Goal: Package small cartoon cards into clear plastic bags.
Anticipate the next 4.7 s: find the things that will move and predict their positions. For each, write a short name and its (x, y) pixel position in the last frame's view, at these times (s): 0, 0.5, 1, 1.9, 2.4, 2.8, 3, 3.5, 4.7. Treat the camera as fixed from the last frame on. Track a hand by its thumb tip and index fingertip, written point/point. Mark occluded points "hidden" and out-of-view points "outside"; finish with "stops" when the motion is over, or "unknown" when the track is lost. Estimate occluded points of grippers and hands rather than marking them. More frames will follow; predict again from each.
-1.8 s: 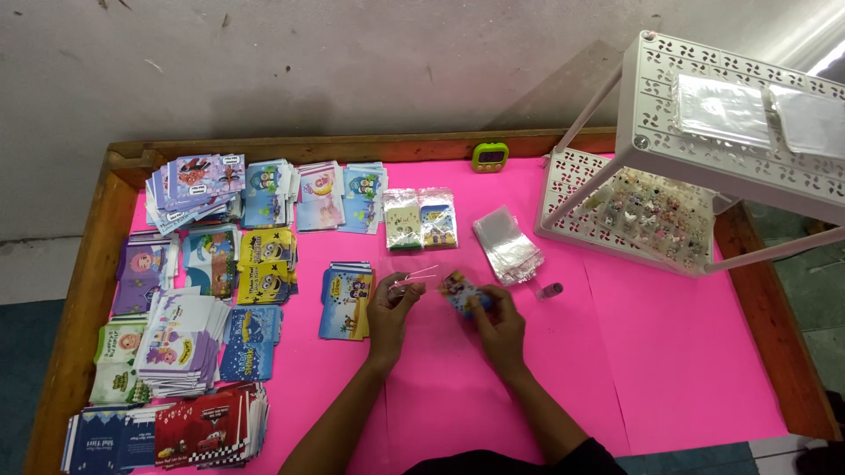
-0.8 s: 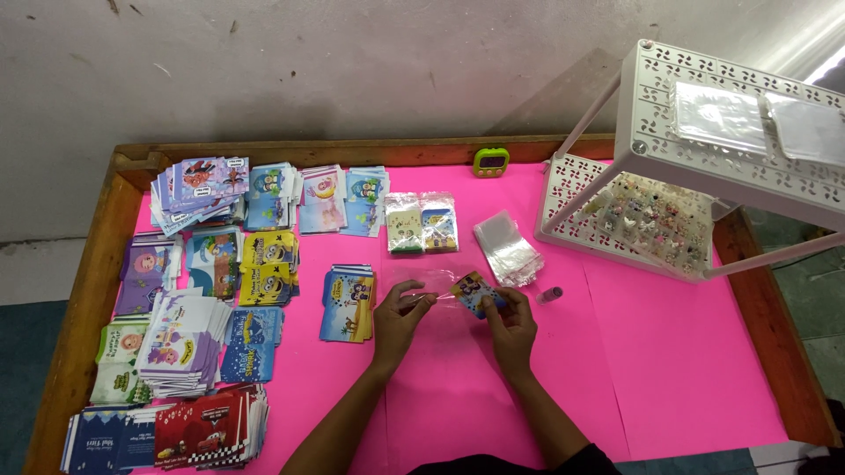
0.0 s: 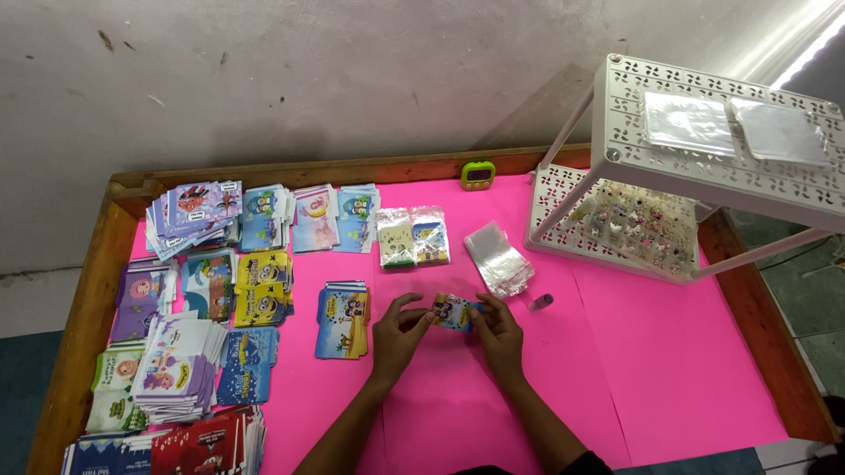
blue cartoon card, folded: (454, 313) (450, 309) (448, 309) (433, 305) (441, 311) (438, 313) (441, 315) stops
left hand: (433, 315)/(422, 296) (432, 316)/(422, 297) (429, 317)/(420, 299) (431, 319)/(416, 295) (436, 324)/(424, 299) (441, 326)/(428, 301) (440, 325)/(427, 301) (437, 325)/(432, 312) (438, 323)/(427, 305)
right hand: (474, 314)/(479, 296) (471, 317)/(477, 305) (473, 318)/(481, 309) (466, 324)/(471, 314) (463, 328)/(470, 309) (460, 328)/(469, 307) (458, 329)/(472, 305) (461, 328)/(478, 303) (464, 328)/(481, 304)

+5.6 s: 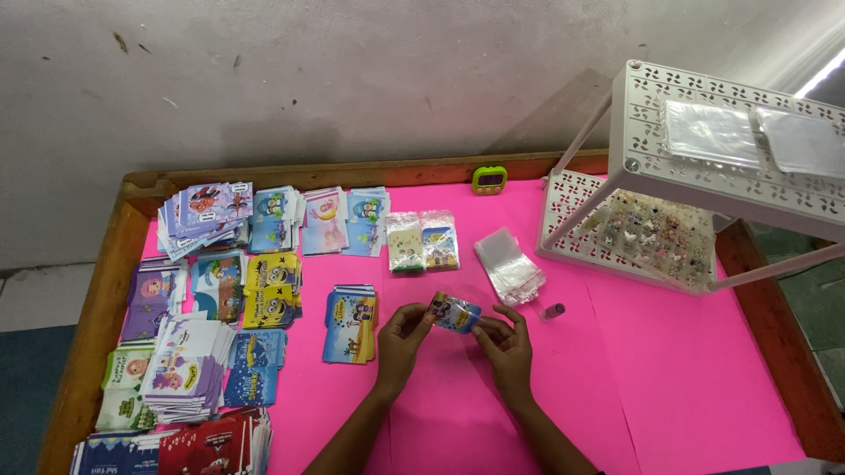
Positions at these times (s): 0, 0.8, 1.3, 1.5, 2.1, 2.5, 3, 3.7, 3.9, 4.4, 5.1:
blue cartoon card, folded: (454, 313) (453, 312) (459, 319) (461, 315) (453, 330) (452, 329) (463, 316) stops
left hand: (430, 319)/(429, 308) (450, 332)/(443, 325) (441, 325)/(443, 318) (446, 329)/(444, 315) (440, 322)/(443, 318) (440, 321)/(436, 305) (443, 323)/(441, 314) (441, 320)/(438, 315) (439, 319)/(437, 315) (436, 318)/(437, 314) (432, 316)/(433, 315)
right hand: (476, 332)/(493, 308) (469, 331)/(468, 324) (475, 331)/(473, 328) (475, 329)/(474, 327) (486, 322)/(491, 313) (466, 333)/(467, 327) (477, 323)/(481, 323) (478, 326)/(477, 319) (477, 324)/(475, 319) (478, 321)/(478, 316) (477, 323)/(474, 326)

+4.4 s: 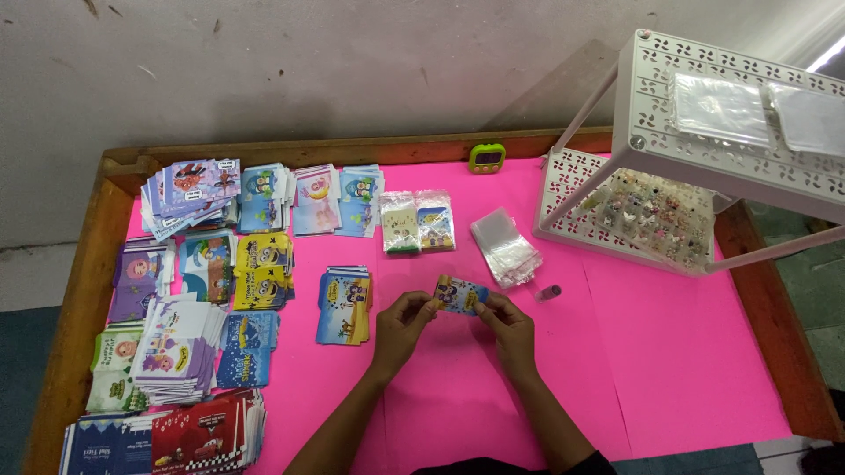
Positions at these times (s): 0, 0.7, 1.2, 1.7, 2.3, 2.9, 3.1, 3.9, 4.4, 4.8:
blue cartoon card, folded: (461, 296) (458, 296) (456, 297) (455, 300) (457, 298) (452, 304) (442, 290) (454, 303) (463, 293) (475, 307)
clear plastic bag: (465, 297) (462, 297) (460, 298) (459, 301) (461, 301) (456, 306) (449, 288) (456, 295) (466, 287) (478, 299)
left hand: (433, 303)/(434, 299) (429, 301)/(430, 300) (427, 298)/(432, 300) (433, 301)/(432, 296) (430, 304)/(430, 296) (430, 303)/(433, 294) (429, 300)/(426, 298) (435, 304)/(437, 301) (447, 313)/(444, 306) (458, 324)/(455, 324)
right hand: (476, 306)/(476, 301) (474, 307)/(472, 310) (471, 308)/(472, 312) (469, 311)/(468, 314) (469, 316)/(476, 324) (464, 315)/(461, 315) (476, 308)/(484, 292) (464, 315)/(464, 315) (473, 307)/(473, 308) (449, 325)/(452, 316)

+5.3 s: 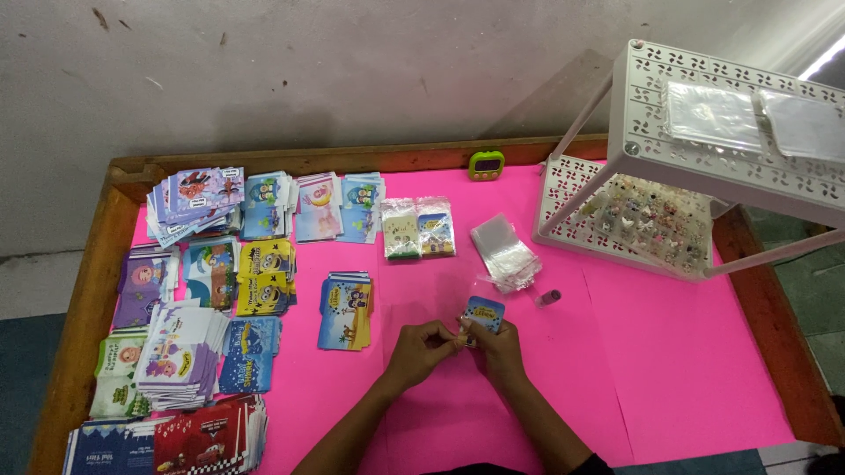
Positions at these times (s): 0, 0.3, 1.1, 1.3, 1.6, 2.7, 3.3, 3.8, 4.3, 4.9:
blue cartoon card, folded: (482, 319) (487, 329) (454, 301) (456, 302) (471, 318) (462, 308) (450, 263) (438, 225) stops
clear plastic bag: (485, 311) (488, 319) (453, 294) (455, 294) (470, 310) (460, 300) (450, 256) (437, 219) stops
left hand: (459, 342)/(459, 344) (466, 357)/(464, 356) (445, 317)/(442, 308) (448, 317)/(446, 308) (460, 333)/(457, 322) (453, 323)/(451, 316) (428, 299)/(418, 285) (434, 296)/(434, 290) stops
right hand: (458, 321)/(464, 325) (473, 313)/(473, 310) (457, 324)/(455, 321) (474, 314)/(463, 314) (475, 308)/(469, 317) (465, 314)/(464, 308) (468, 281)/(464, 280) (459, 238)/(460, 237) (454, 240)/(457, 243) (432, 249)/(430, 233)

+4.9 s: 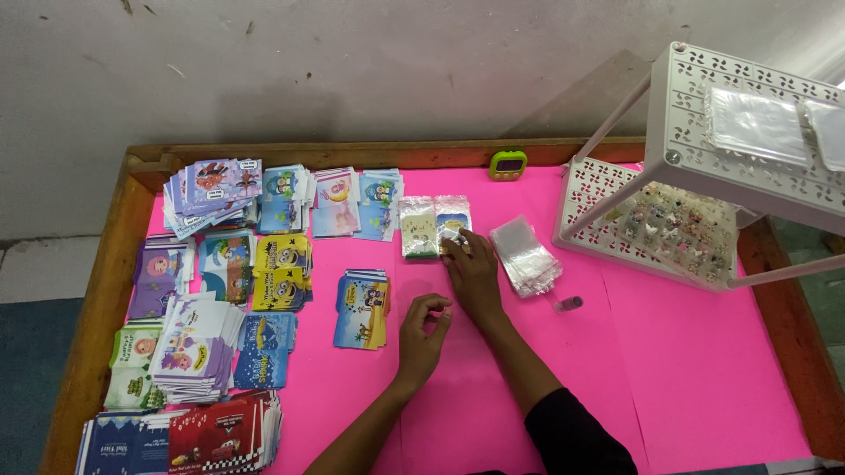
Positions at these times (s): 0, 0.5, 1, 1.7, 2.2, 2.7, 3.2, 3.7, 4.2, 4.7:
blue cartoon card with white back and flaps: (360, 314) (360, 314) (360, 314) (360, 314) (360, 314) (351, 312) (352, 309) (387, 288) (442, 308) (446, 310)
small glue stick: (569, 303) (569, 303) (569, 303) (569, 303) (569, 303) (569, 303) (569, 303) (569, 303) (569, 303) (493, 327)
left hand: (448, 309)/(450, 303) (448, 311)/(450, 306) (448, 312)/(450, 307) (423, 300)/(427, 292) (359, 295)/(353, 271) (350, 285)/(343, 261) (340, 277)/(342, 266) (386, 300)/(391, 300) (464, 350)/(465, 320) (458, 337)/(468, 323)
right hand: (447, 257)/(445, 241) (450, 256)/(447, 246) (450, 258)/(446, 247) (453, 295)/(441, 274) (454, 323)/(444, 309) (452, 320)/(445, 308) (451, 319)/(446, 308) (468, 320)/(459, 310) (534, 305)/(589, 293) (481, 329)/(494, 315)

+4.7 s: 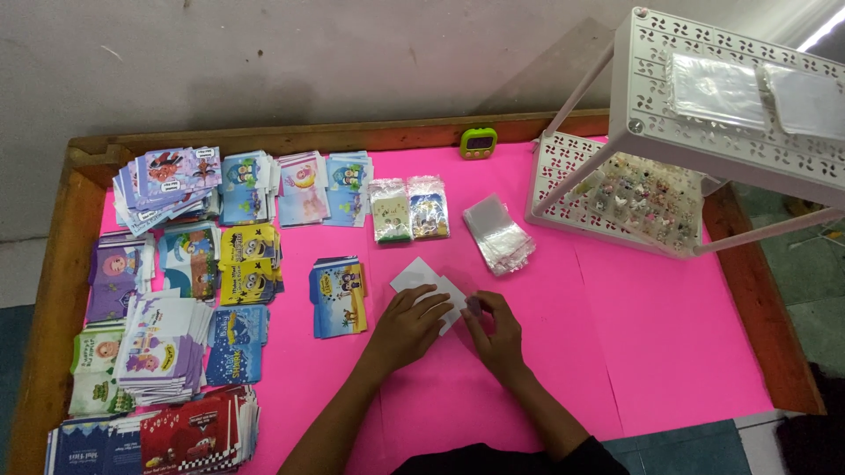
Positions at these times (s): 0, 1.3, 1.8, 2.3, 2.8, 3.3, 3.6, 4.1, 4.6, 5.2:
small glue stick: (475, 307) (459, 331) (453, 293) (447, 288) (466, 319) (474, 311) (454, 339) (449, 291) (449, 289) (446, 343)
left hand: (442, 319)/(451, 305) (425, 315)/(437, 303) (425, 312)/(440, 299) (424, 312)/(438, 301) (425, 313)/(437, 300) (427, 313)/(438, 300) (427, 314)/(438, 303) (425, 313)/(438, 298) (426, 311)/(439, 298) (428, 313)/(432, 290)
right hand: (464, 310)/(476, 295) (450, 331)/(453, 321) (444, 291)/(448, 284) (439, 286)/(441, 278) (458, 318)/(461, 310) (465, 309)/(469, 303) (441, 339)/(446, 330) (438, 289)/(444, 282) (435, 288)/(442, 280) (436, 342)/(442, 336)

